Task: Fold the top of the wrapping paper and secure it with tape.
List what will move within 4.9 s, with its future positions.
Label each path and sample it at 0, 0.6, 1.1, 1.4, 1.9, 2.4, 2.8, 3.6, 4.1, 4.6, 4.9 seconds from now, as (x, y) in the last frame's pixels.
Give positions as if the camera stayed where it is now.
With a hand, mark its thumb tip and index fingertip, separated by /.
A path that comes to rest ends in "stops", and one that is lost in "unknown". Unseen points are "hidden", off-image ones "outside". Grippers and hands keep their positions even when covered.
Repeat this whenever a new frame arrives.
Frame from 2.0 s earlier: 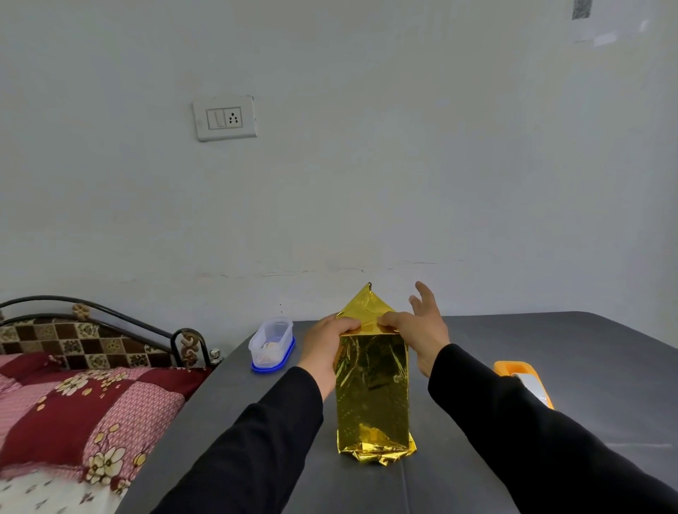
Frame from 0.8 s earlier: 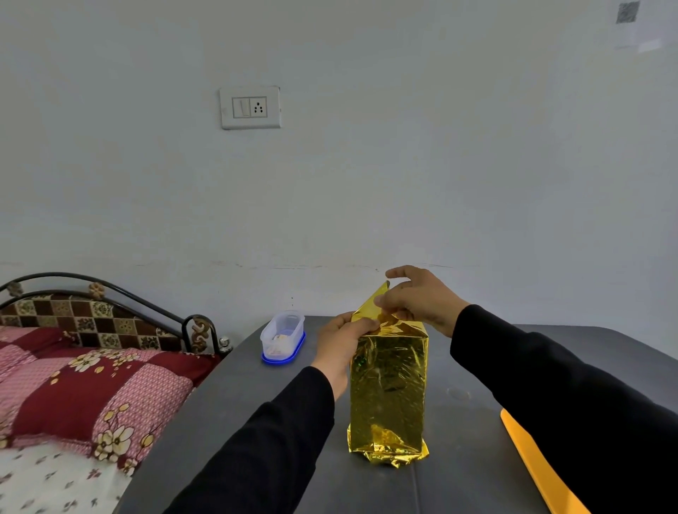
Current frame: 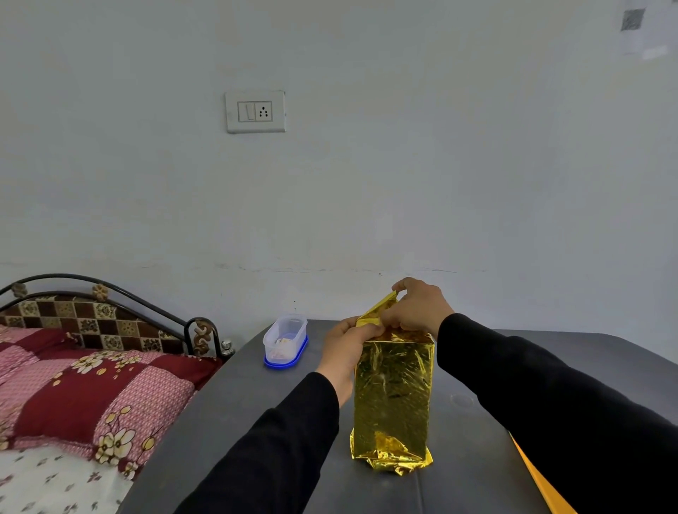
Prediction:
clear tape strip: hidden hidden hidden hidden hidden hidden hidden hidden (634, 437) (510, 355) (462, 333)
left hand: (382, 331)/(376, 324) (372, 319)/(367, 325) (374, 319)/(374, 328) (376, 313)/(371, 327) (366, 305)/(368, 297) (587, 493)/(535, 412) (584, 491)/(551, 422) (567, 475)/(548, 424) (624, 438)/(624, 412) (482, 336)/(472, 320) (465, 333)/(455, 298)
right hand: (381, 318)/(392, 287) (377, 319)/(392, 309) (402, 324)/(402, 318) (394, 317)/(403, 323) (450, 316)/(442, 311) (589, 429)/(601, 445) (569, 444)/(584, 454) (593, 507)/outside outside/(611, 435) (536, 342)/(501, 361) (488, 308)/(455, 335)

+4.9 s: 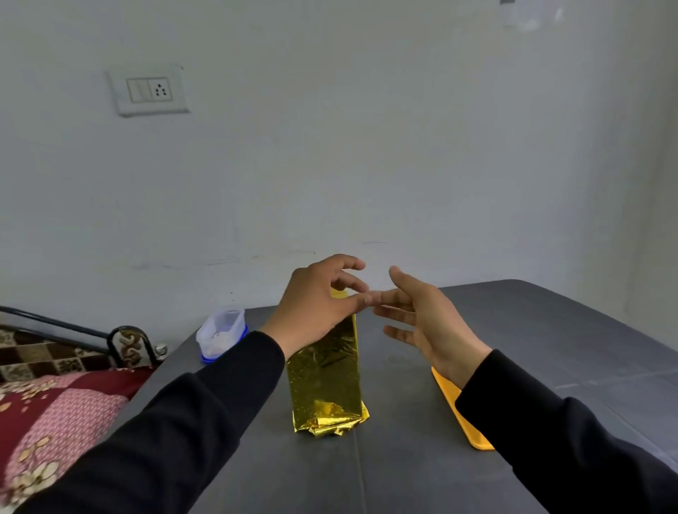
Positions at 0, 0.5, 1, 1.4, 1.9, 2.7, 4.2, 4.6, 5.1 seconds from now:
clear tape strip: (373, 296) (336, 275) (324, 280) (325, 295) hidden hidden hidden hidden hidden
left hand: (374, 295)/(364, 265) (330, 275)/(312, 260) (317, 275)/(294, 258) (308, 293)/(291, 291) (308, 294)/(298, 296) (302, 288)/(290, 291) (485, 421)/(459, 365) (488, 422)/(460, 365) (476, 398)/(461, 370)
right hand: (393, 269)/(368, 299) (353, 274)/(348, 254) (332, 280)/(337, 264) (333, 290)/(341, 272) (332, 301)/(344, 266) (346, 284)/(347, 300) (481, 391)/(487, 396) (485, 393)/(490, 413) (586, 395)/(533, 409)

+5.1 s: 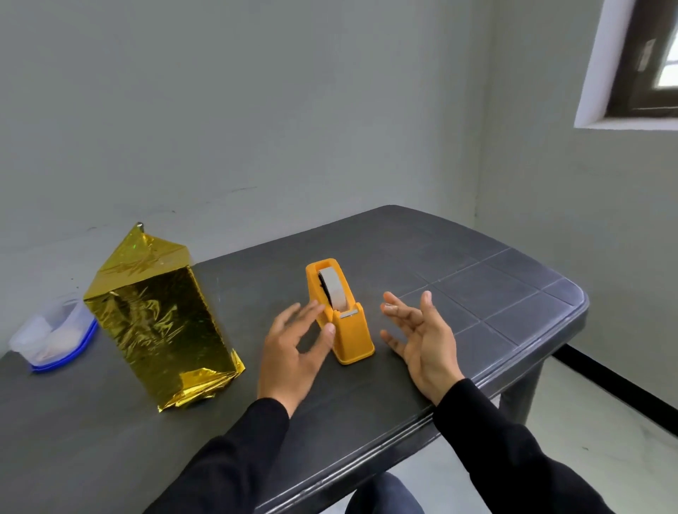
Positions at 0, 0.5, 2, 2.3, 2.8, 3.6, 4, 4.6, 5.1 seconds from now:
gold foil-wrapped box: (163, 325) (163, 325) (163, 325) (163, 325) (155, 332) (165, 329) (161, 333) (155, 343) (173, 333)
clear tape strip: (388, 307) (392, 304) (254, 253) (131, 252) (106, 274) hidden hidden hidden hidden
left hand: (332, 322)/(321, 299) (396, 297)/(402, 287) (217, 254)/(206, 246) (71, 273)/(49, 263) (97, 288)/(113, 279) (105, 278)/(108, 280) (100, 276)/(113, 280) (71, 284)/(102, 288) (95, 276)/(107, 274)
right hand: (423, 293)/(385, 317) (423, 295)/(379, 317) (270, 251)/(283, 237) (171, 232)/(185, 215) (109, 255)/(108, 236) (115, 278)/(122, 259) (117, 267)/(111, 275) (83, 316)/(130, 305) (118, 301)/(156, 264)

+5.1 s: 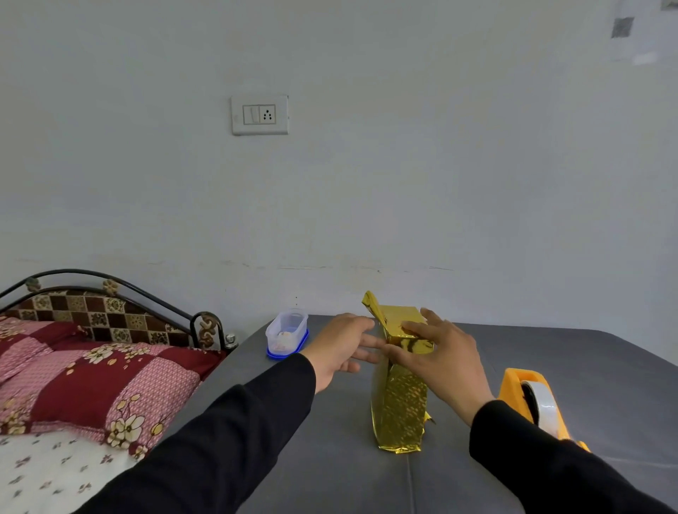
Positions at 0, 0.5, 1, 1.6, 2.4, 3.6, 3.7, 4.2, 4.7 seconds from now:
gold foil-wrapped box: (399, 384) (394, 381) (393, 381) (393, 377) (414, 371) stops
clear tape strip: hidden hidden hidden hidden hidden hidden hidden (622, 468) (637, 462)
left hand: (370, 318)/(374, 318) (394, 330)/(399, 304) (402, 306)/(402, 294) (398, 298)/(399, 293) (534, 414)/(516, 381) (556, 454)/(529, 401) (546, 447)/(529, 401) (549, 430)/(537, 398) (643, 464)/(658, 455)
right hand: (385, 344)/(400, 322) (414, 349)/(406, 327) (423, 328)/(404, 325) (422, 307)/(408, 317) (547, 386)/(547, 394) (564, 453)/(572, 476) (560, 466)/(573, 493) outside/(611, 483) outside/(615, 483)

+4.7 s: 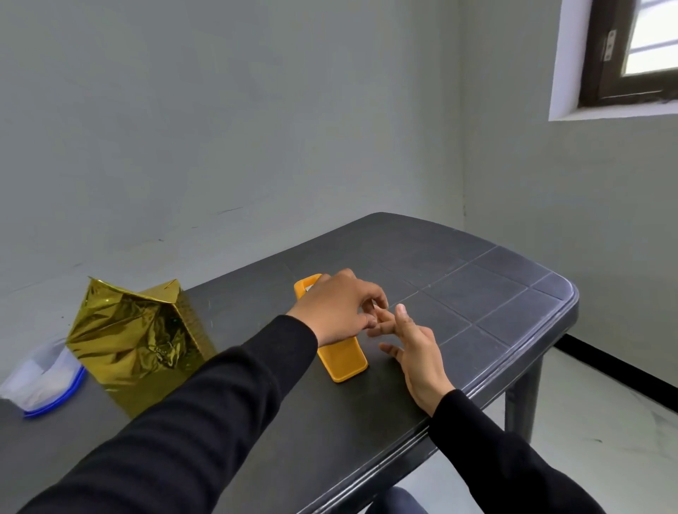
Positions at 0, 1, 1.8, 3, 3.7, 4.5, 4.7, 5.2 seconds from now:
gold foil-wrapped box: (138, 344) (138, 344) (130, 375) (128, 372) (152, 374) stops
clear tape strip: (377, 312) (293, 279) hidden hidden hidden hidden hidden (159, 281)
left hand: (379, 312)/(388, 299) (279, 265)/(264, 237) (101, 276)/(107, 273) (103, 270)/(104, 265) (124, 289)/(126, 286) (117, 307)/(106, 299) stops
right hand: (400, 304)/(370, 336) (305, 288)/(314, 272) (156, 270)/(210, 224) (127, 280)/(184, 216) (159, 297)/(199, 240) (138, 277)/(192, 216) (129, 266)/(168, 206) (118, 289)/(132, 275)

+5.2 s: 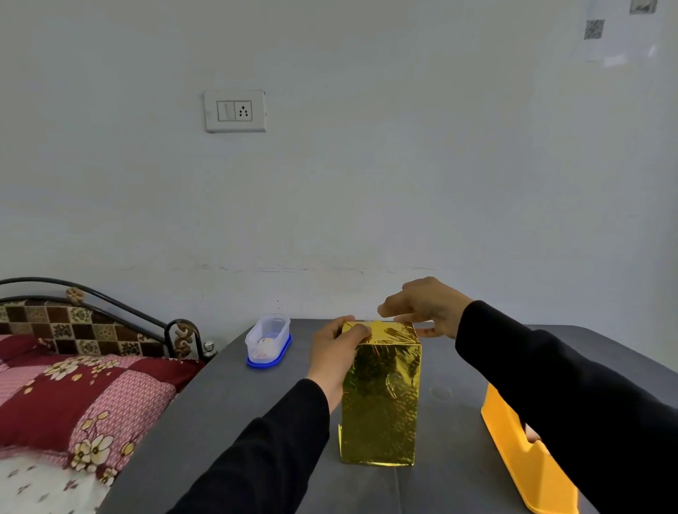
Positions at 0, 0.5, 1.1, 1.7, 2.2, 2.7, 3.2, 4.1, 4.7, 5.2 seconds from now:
gold foil-wrapped box: (380, 394) (381, 394) (381, 395) (380, 395) (380, 396) (380, 393) (383, 398) (380, 371) stops
clear tape strip: (408, 320) (394, 320) hidden hidden hidden hidden hidden hidden hidden hidden
left hand: (368, 325)/(358, 317) (366, 326)/(357, 317) (361, 325)/(360, 322) (364, 319)/(364, 328) (370, 312)/(364, 328) (366, 358)/(354, 347) (351, 343)/(349, 332) (353, 329)/(378, 290) (399, 307)/(390, 298) (433, 284)/(404, 255)
right hand: (379, 313)/(389, 306) (375, 317)/(384, 315) (373, 325)/(387, 317) (376, 327)/(405, 293) (373, 321)/(384, 330) (425, 327)/(409, 328) (415, 349)/(412, 344) (387, 421)/(408, 370) (378, 413)/(398, 375) (379, 415)/(402, 377)

